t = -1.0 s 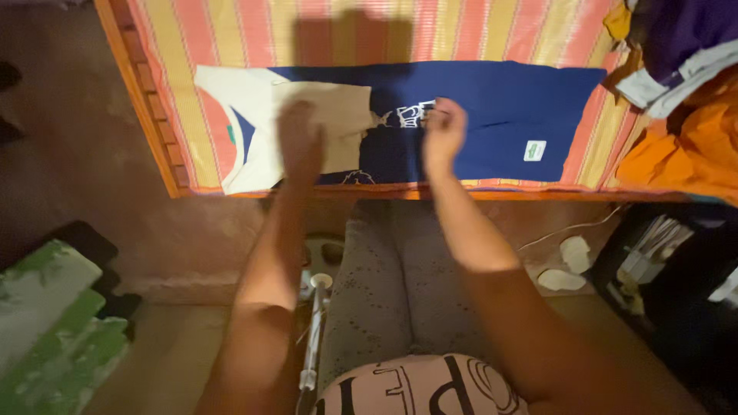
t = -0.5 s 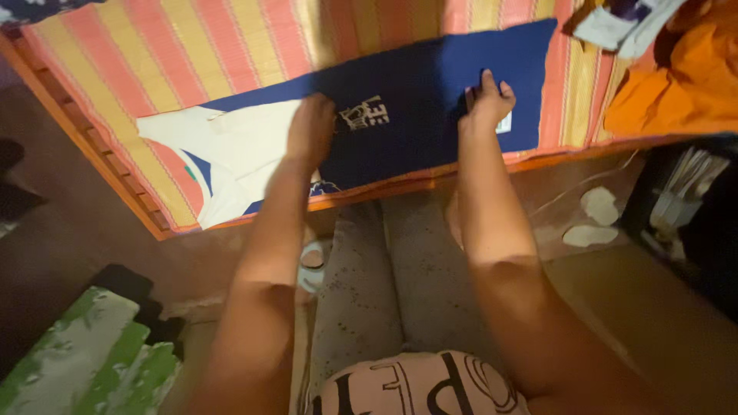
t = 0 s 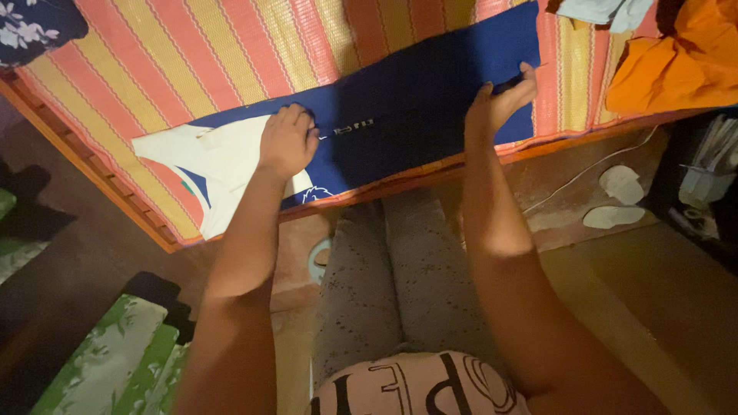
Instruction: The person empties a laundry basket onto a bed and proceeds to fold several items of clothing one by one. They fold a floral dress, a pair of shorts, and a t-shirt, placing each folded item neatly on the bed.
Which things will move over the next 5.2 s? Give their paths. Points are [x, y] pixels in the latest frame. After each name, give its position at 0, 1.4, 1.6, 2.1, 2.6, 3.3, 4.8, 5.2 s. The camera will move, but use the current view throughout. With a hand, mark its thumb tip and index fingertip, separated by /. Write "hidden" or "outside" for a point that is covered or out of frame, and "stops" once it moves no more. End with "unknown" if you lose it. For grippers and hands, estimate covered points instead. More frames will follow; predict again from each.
navy and white cartoon t-shirt: [346, 129] [272, 156] [235, 166] [220, 145] [215, 148] [231, 142] [249, 101] [273, 55]
left hand: [314, 132]/[310, 125] [363, 134]/[361, 106] [283, 161]/[290, 144] [177, 170]/[159, 157] [197, 200]/[154, 174] [202, 212]/[173, 178] [190, 101]/[178, 94] [239, 137]/[230, 131]
right hand: [494, 86]/[527, 61] [381, 134]/[398, 90] [289, 198]/[287, 134] [246, 192]/[218, 155] [241, 194]/[223, 162] [304, 190]/[296, 184] [274, 254]/[244, 243] [339, 142]/[337, 125]

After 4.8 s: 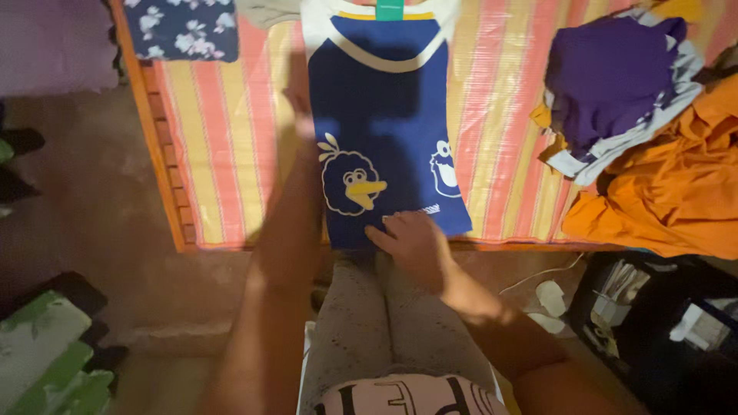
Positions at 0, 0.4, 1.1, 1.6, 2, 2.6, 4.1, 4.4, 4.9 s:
navy and white cartoon t-shirt: [386, 121] [393, 102] [392, 112] [389, 118] [391, 120] [388, 125] outside outside outside
left hand: [322, 105]/[308, 96] [343, 147]/[334, 139] [362, 184]/[356, 162] [356, 143]/[349, 138] [340, 44]/[342, 41] [353, 139]/[345, 138] outside outside [340, 287]/[340, 287]
right hand: [387, 246]/[368, 228] [428, 178]/[435, 165] [441, 174]/[442, 161] [449, 142]/[454, 133] [466, 36]/[468, 37] [429, 151]/[445, 143] outside outside [358, 295]/[359, 290]

